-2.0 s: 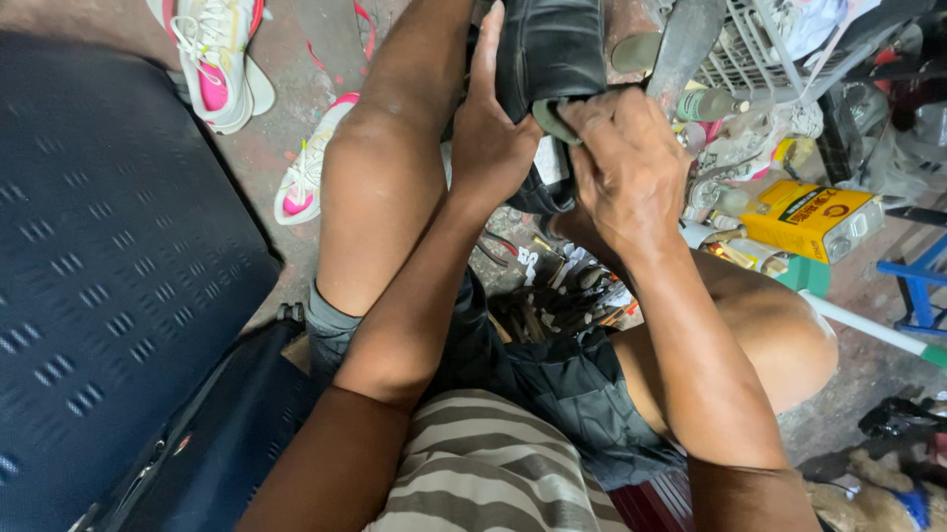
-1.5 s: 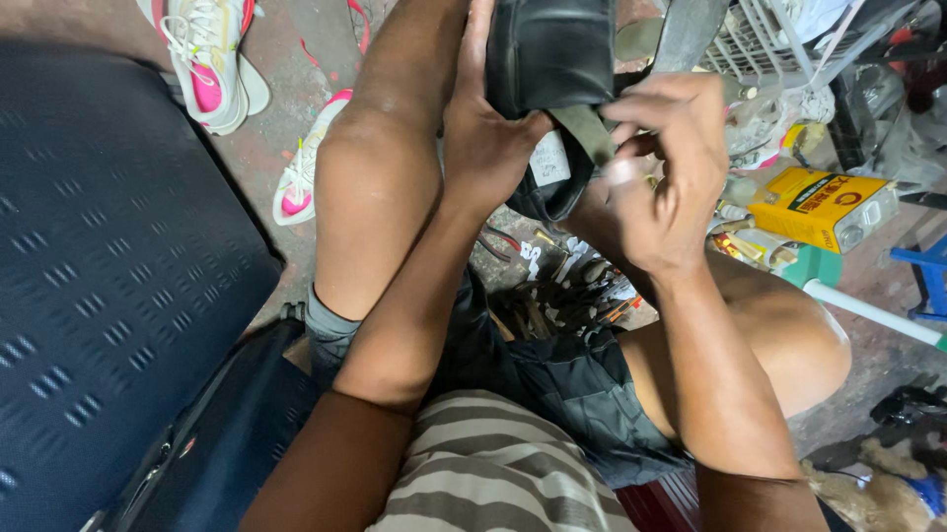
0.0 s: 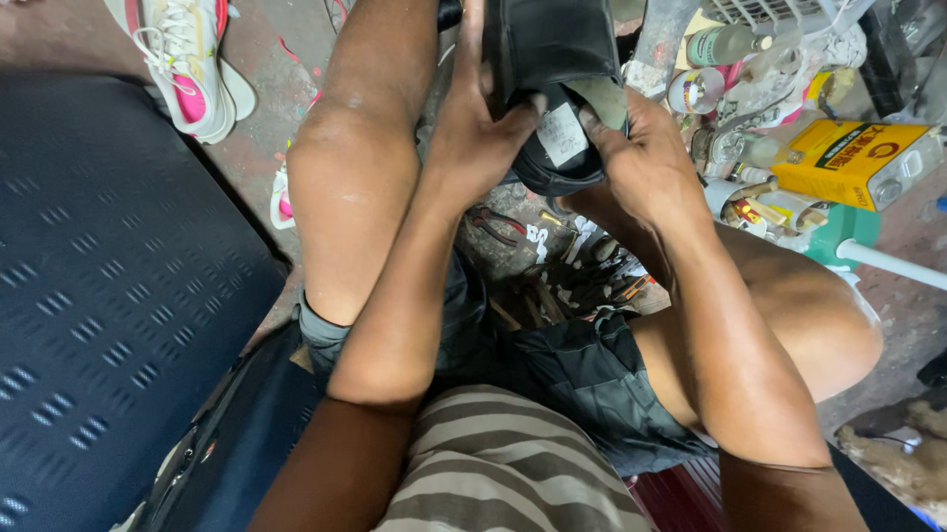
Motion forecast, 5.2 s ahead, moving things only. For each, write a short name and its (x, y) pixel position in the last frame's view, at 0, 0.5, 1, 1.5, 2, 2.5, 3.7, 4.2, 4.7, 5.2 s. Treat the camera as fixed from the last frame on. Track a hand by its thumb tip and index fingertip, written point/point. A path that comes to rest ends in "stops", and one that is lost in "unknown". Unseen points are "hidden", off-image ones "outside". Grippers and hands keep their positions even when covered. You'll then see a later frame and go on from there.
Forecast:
black leather loafer: (556, 62) (557, 67) (568, 72) (577, 72) (574, 62) (562, 63) (616, 114) (646, 63) (624, 75) (623, 84)
grey-green insole piece: (604, 100) (612, 103) (602, 146) (610, 148) (616, 83) (602, 91) (577, 188) (565, 91) hidden hidden
left hand: (538, 107)/outside (551, 109)/outside (555, 119)/(493, 9) (547, 139)/(529, 43) (551, 109)/(521, 36) (520, 99)/(511, 21) (580, 124)/(582, 65) (571, 107)/(563, 71) (573, 102)/(589, 97) (571, 127)/(591, 93)
right hand: (585, 116)/(575, 97) (570, 114)/(561, 107) (564, 148)/(563, 133) (571, 168)/(582, 115) (582, 134)/(582, 127) (585, 117)/(582, 109) (693, 27)/outside (758, 3)/outside (726, 22)/outside (714, 27)/outside

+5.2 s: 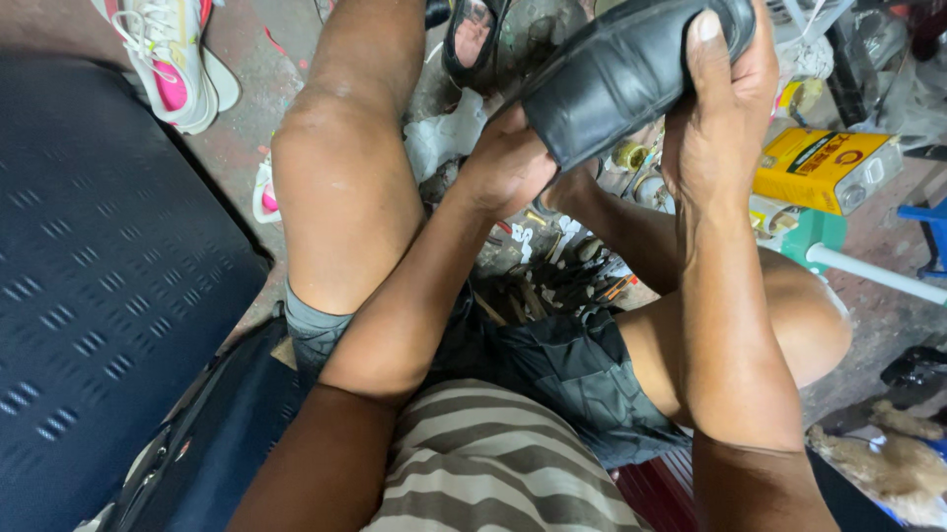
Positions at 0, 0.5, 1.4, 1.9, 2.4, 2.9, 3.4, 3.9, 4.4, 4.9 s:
black leather loafer: (614, 86) (653, 98) (598, 153) (606, 143) (607, 129) (643, 94) (626, 88) (619, 81) (598, 65) (622, 76)
left hand: (563, 127)/(582, 95) (534, 105)/(542, 75) (578, 136)/(566, 44) (563, 151)/(566, 71) (574, 146)/(579, 58) (590, 126)/(588, 115) (582, 122)/(593, 104) (585, 123)/(600, 103) (565, 99)/(570, 73) (584, 127)/(596, 100)
right hand: (703, 31)/outside (779, 22)/outside (648, 58)/(625, 43) (664, 46)/(654, 25) (684, 42)/(685, 5) (729, 24)/outside (710, 18)/outside outside outside outside

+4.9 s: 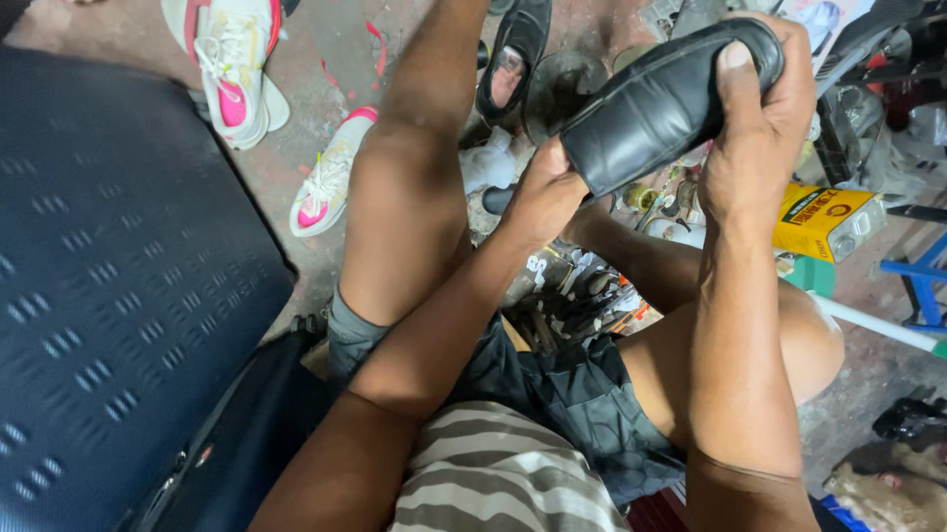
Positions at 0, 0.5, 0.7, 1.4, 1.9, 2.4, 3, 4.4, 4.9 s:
black leather loafer: (651, 115) (651, 125) (638, 125) (653, 126) (633, 140) (636, 136) (641, 140) (672, 141) (676, 137)
left hand: (612, 159)/(623, 136) (623, 158)/(626, 143) (612, 148)/(617, 135) (611, 162)/(632, 119) (563, 122)/(617, 118) (573, 118)/(622, 108) (557, 137)/(622, 120) (606, 198)/(651, 157) (589, 157)/(640, 134)
right hand: (728, 53)/(729, 35) (725, 65)/(730, 44) (717, 70)/(724, 46) (770, 76)/(735, 62) (720, 75)/(693, 63) (719, 79)/(693, 60) (721, 76)/(692, 56) (798, 79)/(753, 64) (793, 71)/(756, 55)

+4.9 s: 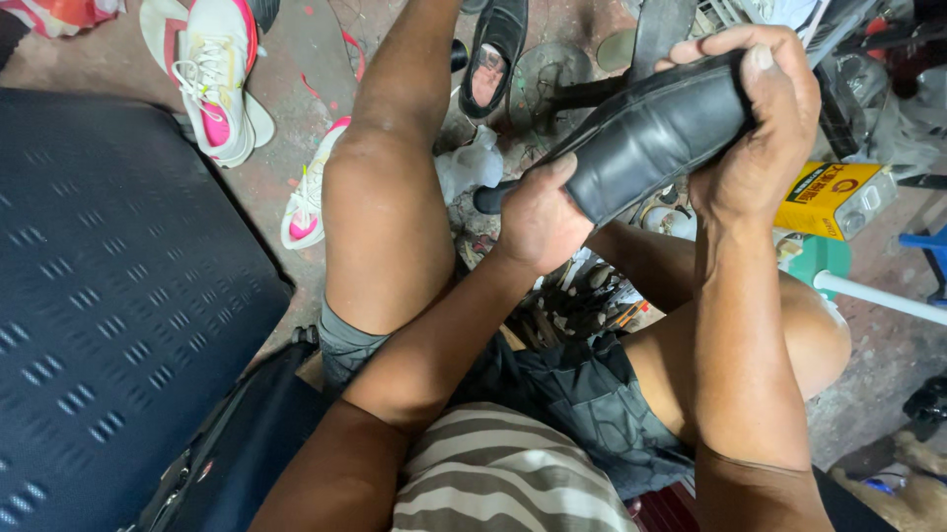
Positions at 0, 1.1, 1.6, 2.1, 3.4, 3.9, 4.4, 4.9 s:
black leather loafer: (648, 136) (641, 145) (686, 147) (630, 239) (535, 335) (520, 330) (513, 333) (508, 346)
left hand: (565, 161)/(615, 135) (569, 174)/(624, 143) (605, 234)/(631, 204) (585, 293)/(608, 266) (509, 379)/(514, 353) (509, 361)/(518, 332) (523, 361)/(530, 324) (519, 366)/(530, 333)
right hand: (753, 66)/(718, 52) (736, 56)/(701, 54) (824, 36)/(781, 42) (739, 119)/(699, 126) (591, 247)/(558, 263) (562, 239)/(532, 258) (547, 238)/(515, 259) (535, 250)/(507, 274)

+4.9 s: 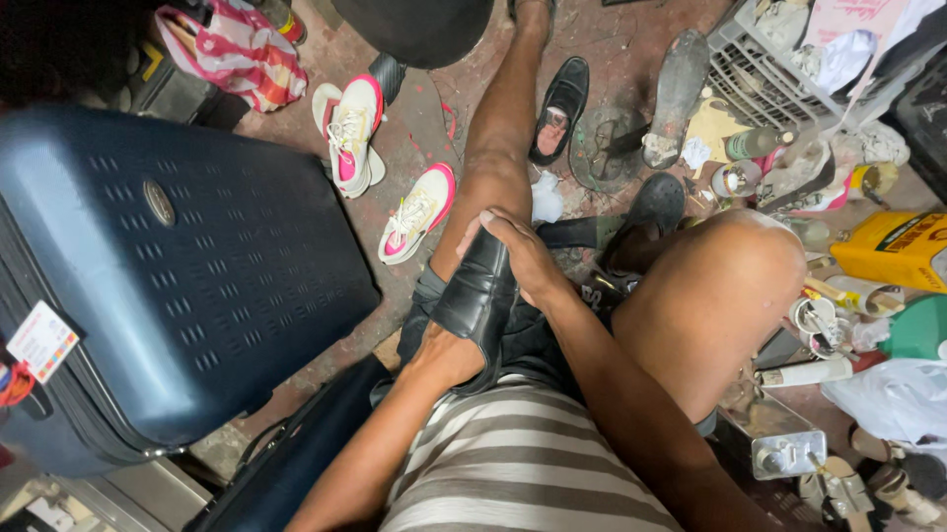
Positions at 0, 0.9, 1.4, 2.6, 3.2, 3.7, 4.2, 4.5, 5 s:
left hand: (491, 325)/(502, 300) (487, 318)/(498, 294) (498, 320)/(499, 271) (505, 332)/(511, 305) (514, 317)/(514, 289) (501, 317)/(512, 288) (512, 319)/(517, 286) (520, 319)/(517, 274) (517, 321)/(516, 284)
right hand: (490, 217)/(472, 238) (486, 217)/(459, 230) (489, 209)/(464, 239) (513, 209)/(469, 229) (503, 213)/(471, 235) (499, 219)/(472, 236) (507, 215)/(476, 232) (501, 211)/(466, 231) (498, 221)/(465, 235)

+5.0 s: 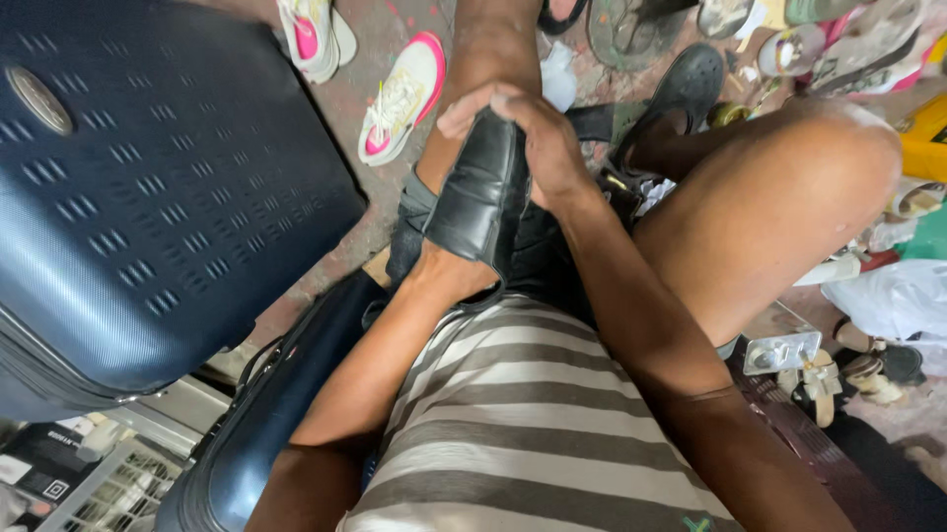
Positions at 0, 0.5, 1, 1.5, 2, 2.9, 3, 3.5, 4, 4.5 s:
black leather loafer: (479, 199) (486, 191) (481, 196) (492, 188) (493, 188) (507, 199) (508, 200) (474, 150) (501, 97) (466, 82)
left hand: (523, 231)/(522, 185) (521, 220)/(526, 179) (512, 225)/(518, 191) (495, 251)/(505, 220) (492, 272)/(489, 277) (479, 266)/(476, 217) (483, 269)/(482, 222) (473, 201)/(475, 186) (472, 171)/(459, 161) (549, 206)/(486, 169)
right hand: (505, 100)/(461, 120) (529, 76)/(472, 115) (516, 84)/(465, 116) (534, 71)/(477, 102) (533, 74)/(477, 95) (561, 86)/(514, 100) (548, 98)/(498, 119) (558, 50)/(483, 51) (561, 63)/(465, 85) (509, 111)/(463, 99)

